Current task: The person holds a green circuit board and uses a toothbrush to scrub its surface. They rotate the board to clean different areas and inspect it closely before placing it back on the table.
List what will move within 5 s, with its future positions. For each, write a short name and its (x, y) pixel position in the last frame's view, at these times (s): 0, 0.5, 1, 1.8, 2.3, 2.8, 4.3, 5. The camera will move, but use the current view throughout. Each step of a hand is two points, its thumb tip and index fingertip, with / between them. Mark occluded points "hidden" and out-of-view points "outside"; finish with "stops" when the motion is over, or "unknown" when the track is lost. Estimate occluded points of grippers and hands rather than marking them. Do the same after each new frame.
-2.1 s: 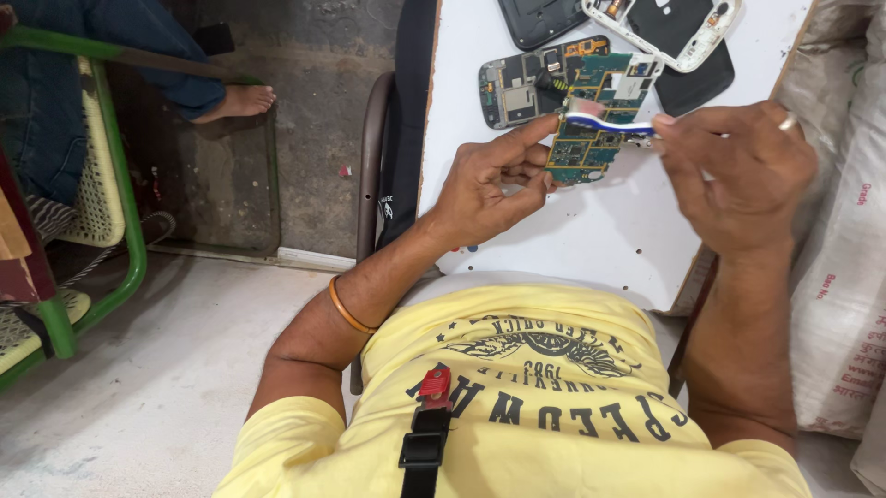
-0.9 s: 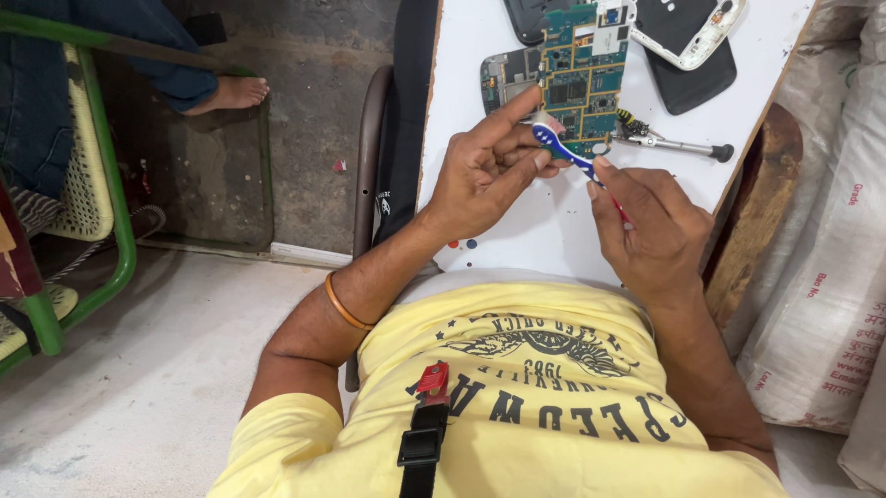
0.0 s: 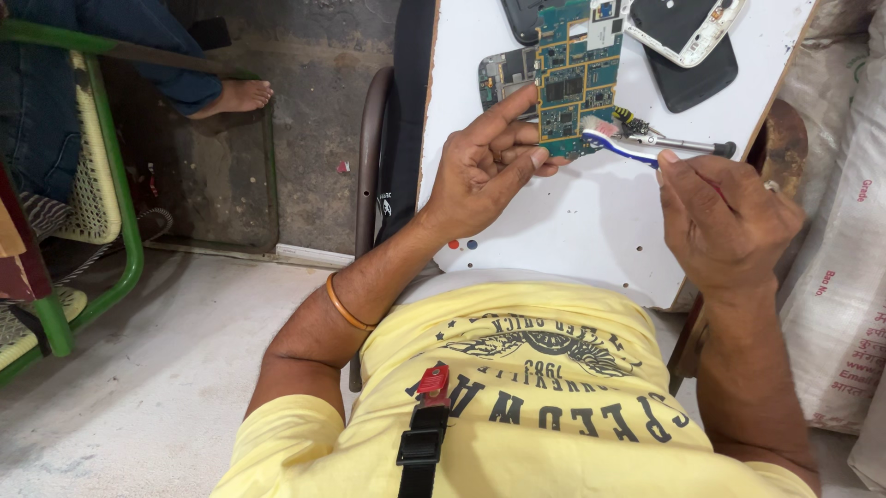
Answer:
blue, white and pink toothbrush: (653, 162) (637, 133) (614, 137) (626, 175) (650, 121) (629, 153) (609, 167) (643, 171)
right hand: (664, 170)/(662, 161) (639, 149)/(642, 131) (624, 153)/(623, 138) (628, 193)/(635, 162) (658, 133)/(663, 112) (636, 159)/(633, 151) (614, 182)/(624, 156) (644, 182)/(650, 165)

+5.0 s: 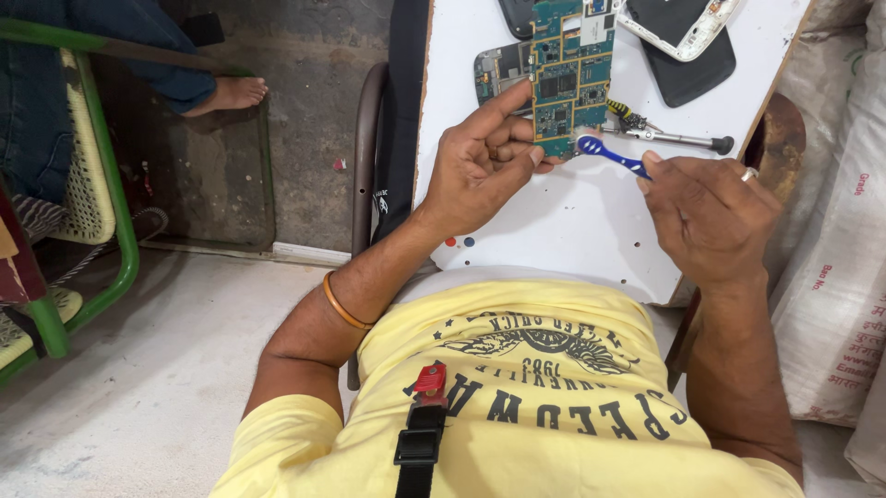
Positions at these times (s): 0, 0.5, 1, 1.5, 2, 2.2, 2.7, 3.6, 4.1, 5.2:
green circuit board: (572, 79) (582, 83) (589, 91) (592, 97) (596, 105) (594, 101) (588, 94) (585, 90) (587, 92) (590, 97)
blue, white and pink toothbrush: (641, 167) (667, 168) (650, 126) (630, 136) (644, 115) (649, 107) (644, 149) (624, 169) (670, 126) (663, 104)
left hand: (528, 150)/(530, 77) (533, 157)/(539, 82) (538, 164)/(545, 90) (539, 168)/(548, 94) (539, 171)/(551, 98) (538, 170)/(551, 94) (532, 167)/(542, 89) (537, 161)/(540, 86) (537, 167)/(543, 91) (533, 153)/(541, 86)
right hand: (643, 178)/(648, 162) (676, 171)/(676, 168) (662, 143)/(664, 129) (634, 154)/(646, 127) (648, 130)/(664, 96) (656, 125)/(662, 101) (665, 148)/(653, 143) (625, 181)/(636, 158) (669, 148)/(686, 123) (606, 169)/(646, 133)

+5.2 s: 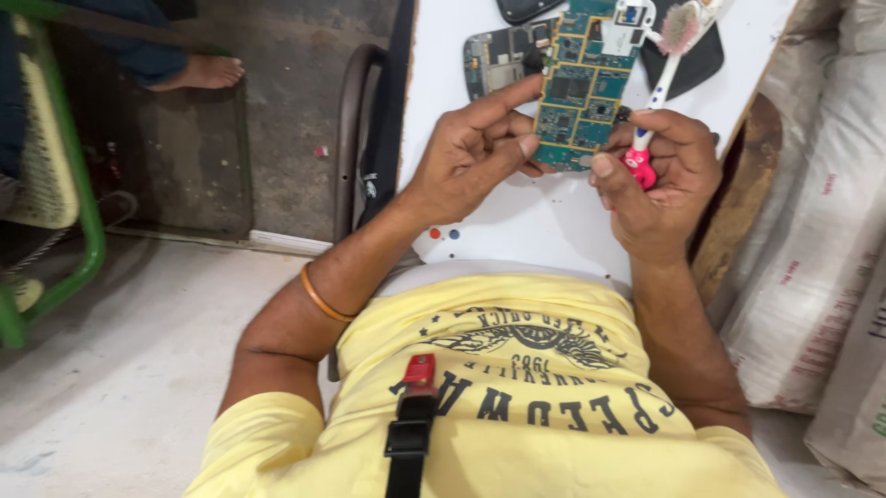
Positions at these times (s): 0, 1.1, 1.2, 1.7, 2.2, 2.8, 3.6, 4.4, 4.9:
blue, white and pink toothbrush: (659, 95) (655, 102) (659, 105) (651, 124) (657, 119) (662, 117) (657, 121) (661, 109) (665, 108)
left hand: (526, 142)/(536, 73) (542, 152)/(551, 74) (546, 157)/(549, 73) (541, 151)/(554, 93) (546, 157)/(553, 105) (546, 159)/(552, 97) (545, 158)/(554, 106) (545, 157)/(551, 93) (522, 126)/(545, 106)
right hand: (599, 161)/(641, 126) (598, 160)/(638, 130) (596, 159)/(640, 132) (584, 166)/(625, 144) (587, 168)/(632, 142) (593, 168)/(638, 146) (590, 168)/(635, 143) (594, 163)/(639, 141) (599, 162)/(647, 142)

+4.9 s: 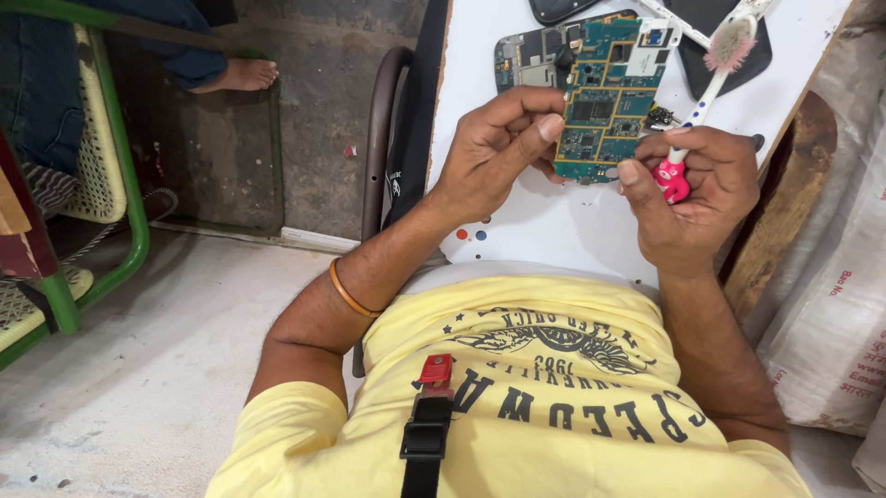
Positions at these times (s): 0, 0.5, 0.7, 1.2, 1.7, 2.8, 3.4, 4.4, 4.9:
green circuit board: (612, 101) (610, 109) (614, 108) (615, 110) (613, 109) (611, 111) (611, 113) (601, 118) (598, 126)
blue, white and pink toothbrush: (699, 109) (685, 121) (688, 120) (686, 122) (672, 114) (669, 117) (666, 118) (657, 117) (652, 116)
left hand: (550, 127)/(573, 108) (552, 136)/(557, 94) (555, 136)/(558, 93) (554, 136)/(557, 102) (556, 137)/(558, 100) (559, 135)/(562, 84) (559, 135)/(564, 84) (541, 125)/(557, 109) (542, 134)/(557, 124)
right hand: (628, 164)/(678, 144) (615, 175)/(663, 153) (616, 173)/(668, 152) (615, 175)/(663, 153) (615, 174)/(655, 129) (609, 177)/(655, 121) (611, 179)/(655, 121) (611, 176)/(648, 118) (610, 177)/(643, 115)

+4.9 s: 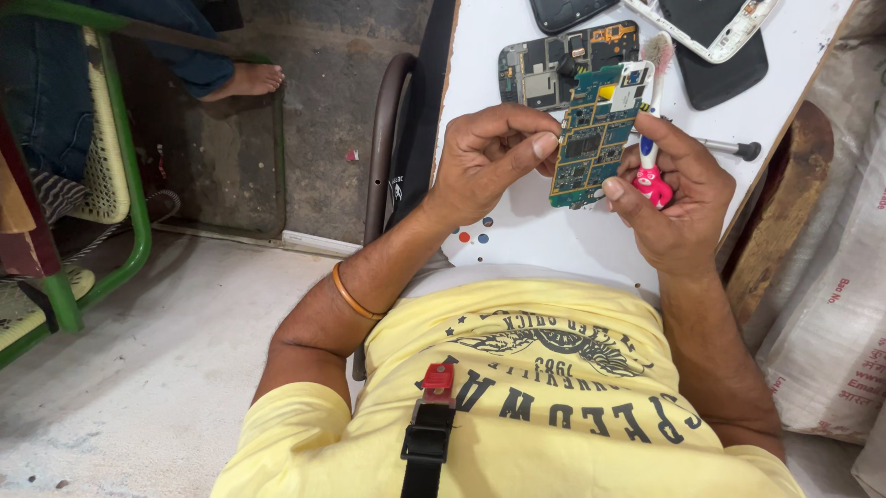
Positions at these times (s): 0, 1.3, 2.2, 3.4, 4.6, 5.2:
green circuit board: (598, 134) (606, 138) (599, 138) (600, 143) (520, 80) (536, 83)
blue, white and pink toothbrush: (651, 125) (659, 125) (658, 126) (662, 130) (697, 166) (645, 191)
left hand: (542, 142)/(557, 132) (549, 147)/(562, 143) (544, 137)/(560, 134) (545, 139)/(554, 144) (484, 73)/(499, 89) (497, 85)/(515, 89)
right hand: (609, 183)/(641, 124) (618, 184)/(647, 122) (614, 185)/(644, 123) (615, 188)/(644, 130) (672, 185)/(705, 154) (624, 233)/(647, 209)

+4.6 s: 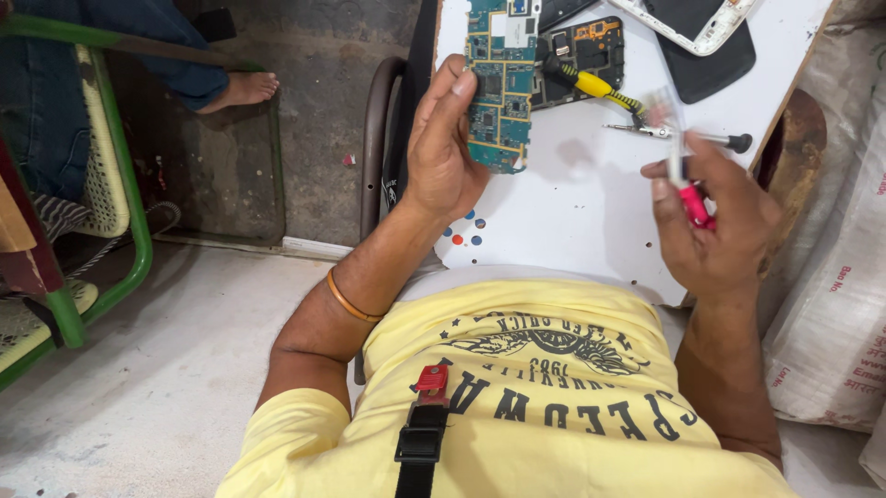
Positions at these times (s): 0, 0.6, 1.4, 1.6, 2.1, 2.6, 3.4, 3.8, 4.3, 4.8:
green circuit board: (501, 80) (517, 82) (530, 152) (534, 141) (562, 130) (625, 119) (588, 140) (592, 131) (612, 119) (612, 114)
blue, white and pink toothbrush: (677, 159) (625, 186) (652, 206) stops
left hand: (465, 74)/(481, 89) (479, 85)/(497, 89) (505, 145)/(512, 148) (510, 133)/(516, 138) (533, 136)/(545, 129) (585, 125)/(587, 66) (144, 219)/(55, 176) (165, 321)/(77, 289) (229, 379)/(121, 356) (265, 392)/(136, 363)
right hand: (658, 179)/(688, 147) (612, 228)/(633, 204) (654, 393)/(643, 385) (676, 416)/(655, 390) (627, 220)/(640, 157) (638, 162)/(616, 163) (614, 182)/(597, 183) (619, 173)/(601, 170) (630, 160)/(617, 163) (632, 157)/(618, 159)

